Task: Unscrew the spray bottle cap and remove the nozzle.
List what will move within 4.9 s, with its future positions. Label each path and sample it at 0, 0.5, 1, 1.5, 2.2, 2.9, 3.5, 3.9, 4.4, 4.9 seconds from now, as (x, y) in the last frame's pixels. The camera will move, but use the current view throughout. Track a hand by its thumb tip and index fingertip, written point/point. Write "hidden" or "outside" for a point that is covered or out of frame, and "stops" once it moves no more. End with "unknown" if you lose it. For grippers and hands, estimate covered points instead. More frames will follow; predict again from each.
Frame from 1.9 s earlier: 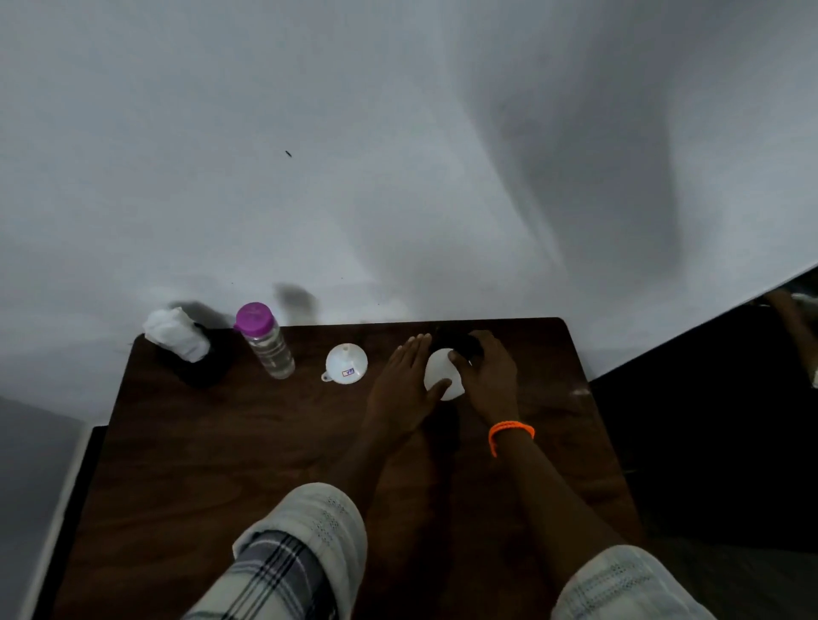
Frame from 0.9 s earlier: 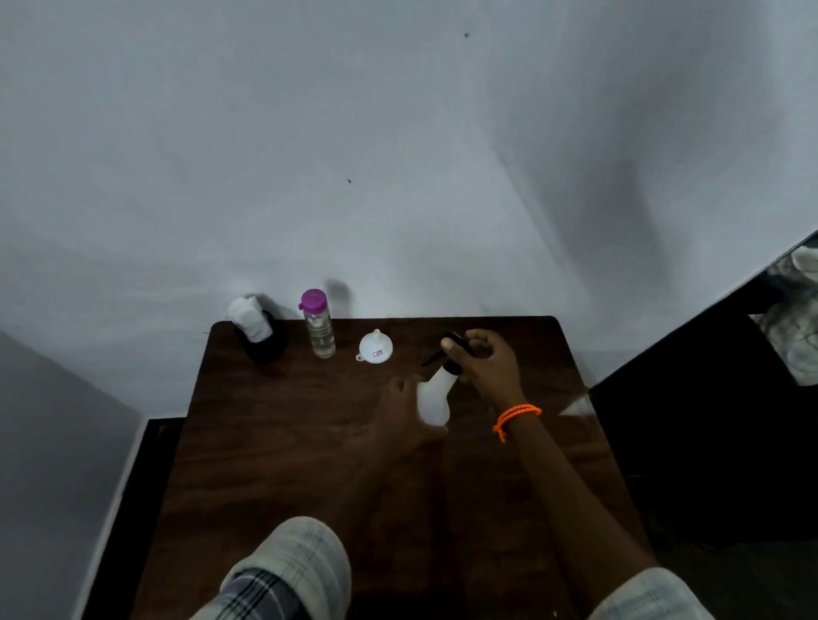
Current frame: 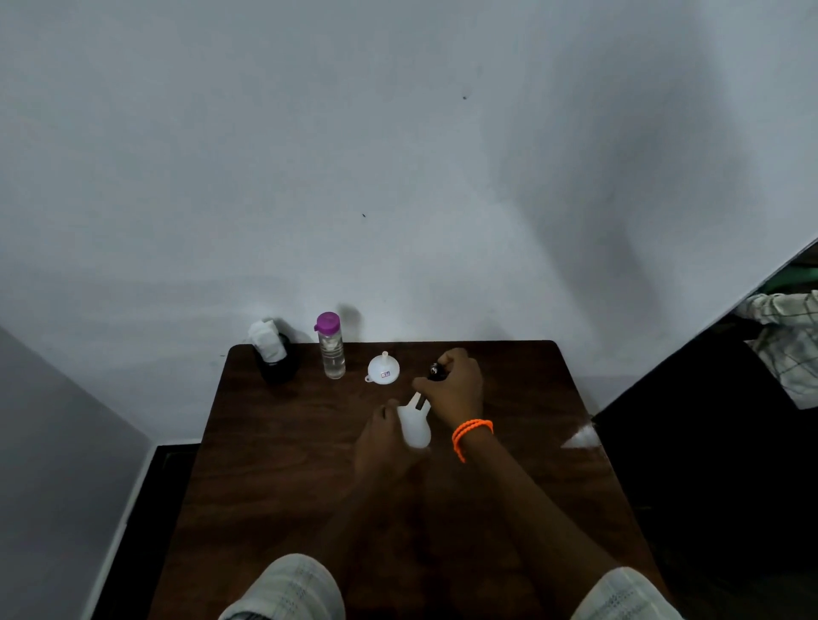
white spray bottle body: (415, 427) (420, 429) (421, 410) (427, 401) (428, 396) (428, 397) (424, 393) (419, 391) (416, 398) (420, 402)
black spray nozzle with tube: (437, 372) (436, 370) (438, 349) (441, 339) (434, 337) (425, 339) (422, 334) (434, 336) stops
left hand: (437, 452)/(398, 406) (438, 462)/(419, 411) (443, 435)/(414, 400) (446, 422)/(418, 389) (446, 423)/(423, 387) (447, 424)/(423, 384) (444, 419)/(418, 382) (440, 415)/(408, 379) (437, 423)/(404, 379) (442, 427)/(409, 380)
right hand: (417, 386)/(437, 370) (445, 386)/(431, 365) (415, 372)/(441, 378) (423, 357)/(435, 360) (422, 359)/(430, 350) (424, 365)/(431, 333) (427, 325)/(445, 328) (426, 338)/(445, 333) (435, 349)/(447, 332) (412, 354)/(437, 346)

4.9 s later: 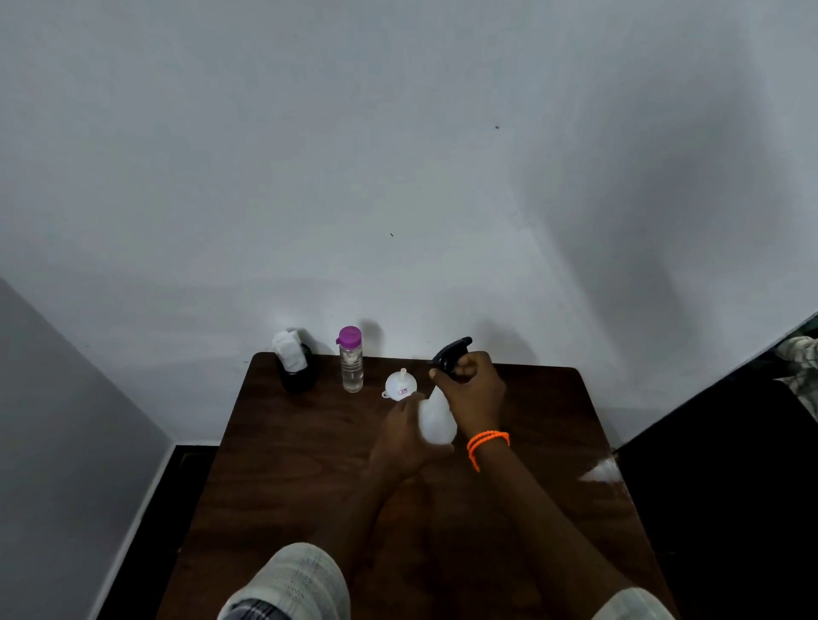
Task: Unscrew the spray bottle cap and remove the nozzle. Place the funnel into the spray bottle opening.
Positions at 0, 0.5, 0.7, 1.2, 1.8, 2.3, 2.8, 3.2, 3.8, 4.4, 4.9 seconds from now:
white spray bottle body: (437, 423) (432, 415) (429, 417) (423, 429) (414, 435) (410, 441) (403, 447) (401, 468) (405, 477) stops
black spray nozzle with tube: (450, 355) (473, 326) (492, 322) (522, 314) (537, 310) (540, 335) (514, 367) (461, 432) (449, 459) (445, 465) (445, 465)
left hand: (458, 451)/(427, 399) (450, 446)/(423, 396) (449, 448)/(422, 400) (441, 460)/(416, 413) (420, 468)/(412, 414) (414, 476)/(403, 415) (410, 477)/(394, 423) (407, 494)/(391, 442) (409, 495)/(399, 445) (366, 447)/(369, 428) (385, 401)/(385, 388)
right hand: (432, 373)/(457, 367) (456, 338)/(465, 329) (478, 328)/(483, 320) (505, 315)/(512, 310) (519, 311)/(535, 312) (524, 334)/(533, 342) (498, 367)/(506, 368) (444, 437)/(457, 436) (426, 462)/(451, 459) (427, 423)/(439, 432) (406, 388)/(412, 377)

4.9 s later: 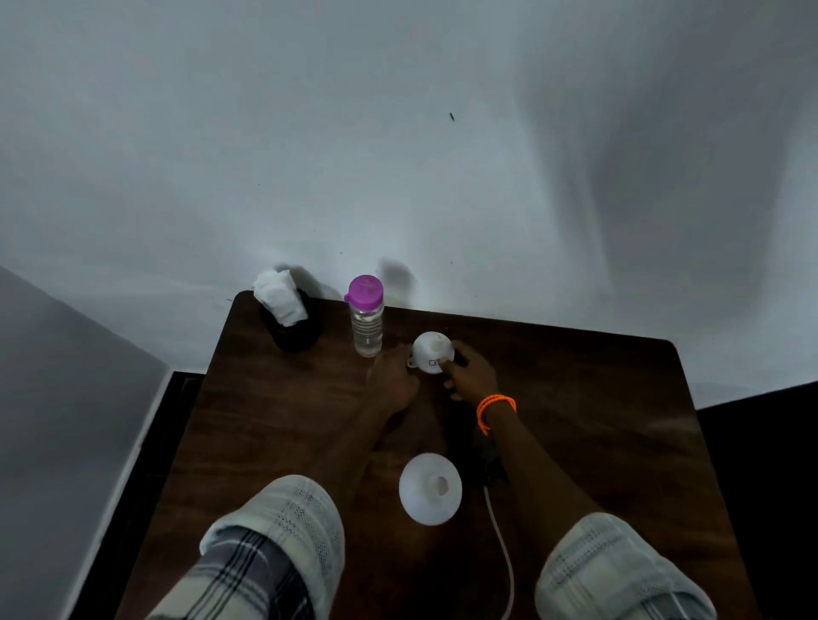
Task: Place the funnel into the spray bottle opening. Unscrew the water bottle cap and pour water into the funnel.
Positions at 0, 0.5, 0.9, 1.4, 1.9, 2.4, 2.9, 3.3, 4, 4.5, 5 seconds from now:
white funnel: (432, 352) (443, 356) (459, 382) (464, 445) (450, 471) (445, 485) (446, 481) stops
clear water bottle: (367, 330) (367, 330) (367, 330) (367, 330) (367, 330) (367, 330) (367, 330) (367, 330) (365, 324) (377, 325) (428, 321)
purple bottle cap: (366, 291) (366, 291) (366, 291) (366, 291) (366, 291) (366, 291) (366, 291) (366, 291) (363, 291) (372, 279) (418, 230)
left hand: (412, 378)/(412, 356) (420, 376)/(423, 350) (421, 387)/(426, 373) (422, 440)/(427, 423) (413, 472)/(406, 438) (405, 487)/(402, 459) (394, 490)/(385, 451) (362, 426)/(353, 405) (380, 328)/(363, 306) (389, 314)/(373, 307) (428, 268)/(413, 245)
right hand: (441, 361)/(450, 343) (461, 361)/(461, 350) (502, 378)/(491, 373) (494, 431)/(493, 431) (482, 473)/(486, 464) (472, 489)/(476, 478) (481, 477)/(491, 469) (452, 418)/(463, 414) (363, 350)/(374, 327) (388, 349)/(406, 307) (406, 337)/(421, 297)

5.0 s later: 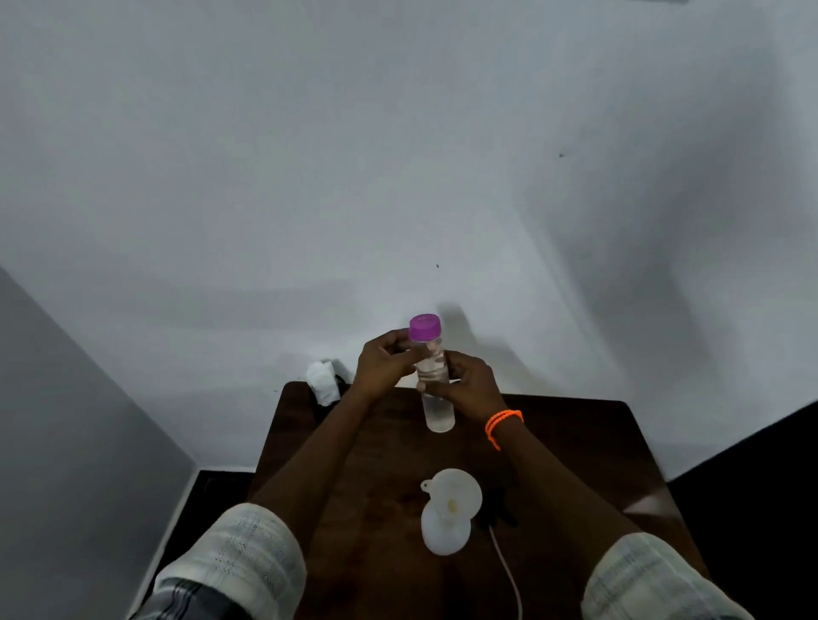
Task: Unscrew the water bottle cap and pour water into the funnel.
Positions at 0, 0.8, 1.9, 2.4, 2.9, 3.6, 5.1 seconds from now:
clear water bottle: (433, 382) (468, 418) (476, 417) (478, 416) (479, 417) (485, 419) (515, 440)
purple bottle cap: (424, 327) (460, 349) (465, 352) (465, 352) (473, 356) (477, 360) (402, 415)
left hand: (432, 346)/(422, 335) (458, 357)/(466, 325) (462, 366)/(464, 316) (481, 364)/(460, 310) (478, 366)/(470, 316) (493, 381)/(476, 337) (401, 394)/(414, 405)
right hand: (421, 390)/(428, 366) (460, 420)/(453, 392) (463, 421)/(463, 394) (465, 422)/(465, 398) (468, 425)/(468, 400) (471, 428)/(475, 403) (503, 461)/(507, 431)

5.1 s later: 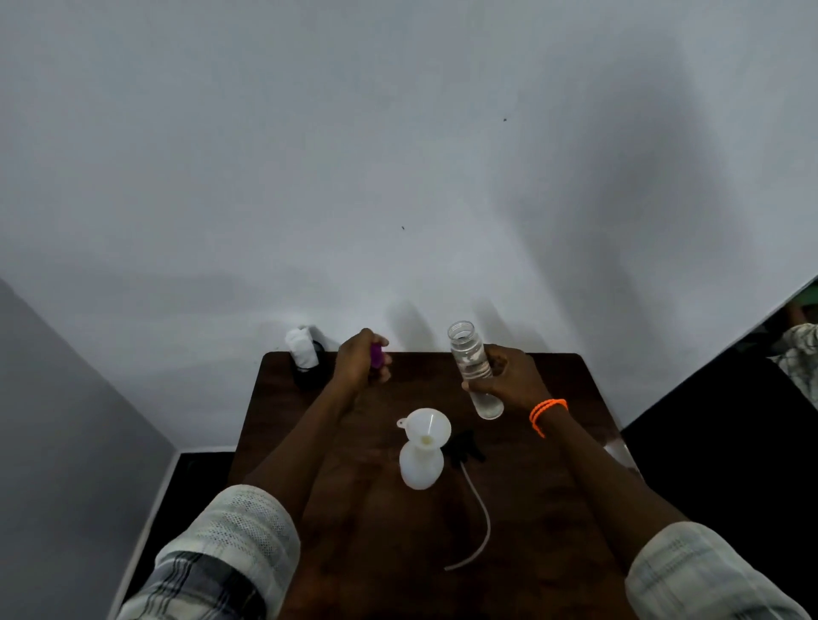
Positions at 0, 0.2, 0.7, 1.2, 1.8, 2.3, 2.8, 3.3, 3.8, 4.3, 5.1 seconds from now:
clear water bottle: (476, 371) (479, 389) (482, 416) (482, 421) (489, 424) (491, 424) (494, 427) (493, 427) (494, 426) stops
purple bottle cap: (376, 355) (369, 401) (382, 447) (388, 448) (392, 450) (391, 453) (391, 458) stops
left hand: (375, 340)/(387, 350) (373, 376)/(377, 397) (404, 419)/(398, 434) (401, 428)/(404, 432) (402, 426)/(403, 442) (404, 429)/(404, 439) stops
right hand: (466, 390)/(469, 366) (473, 411)/(472, 382) (480, 435)/(475, 404) (474, 433)/(474, 412) (473, 434)/(483, 423) (479, 439)/(480, 412) (486, 445)/(483, 408) (485, 444)/(481, 407) (485, 443)/(481, 405) stops

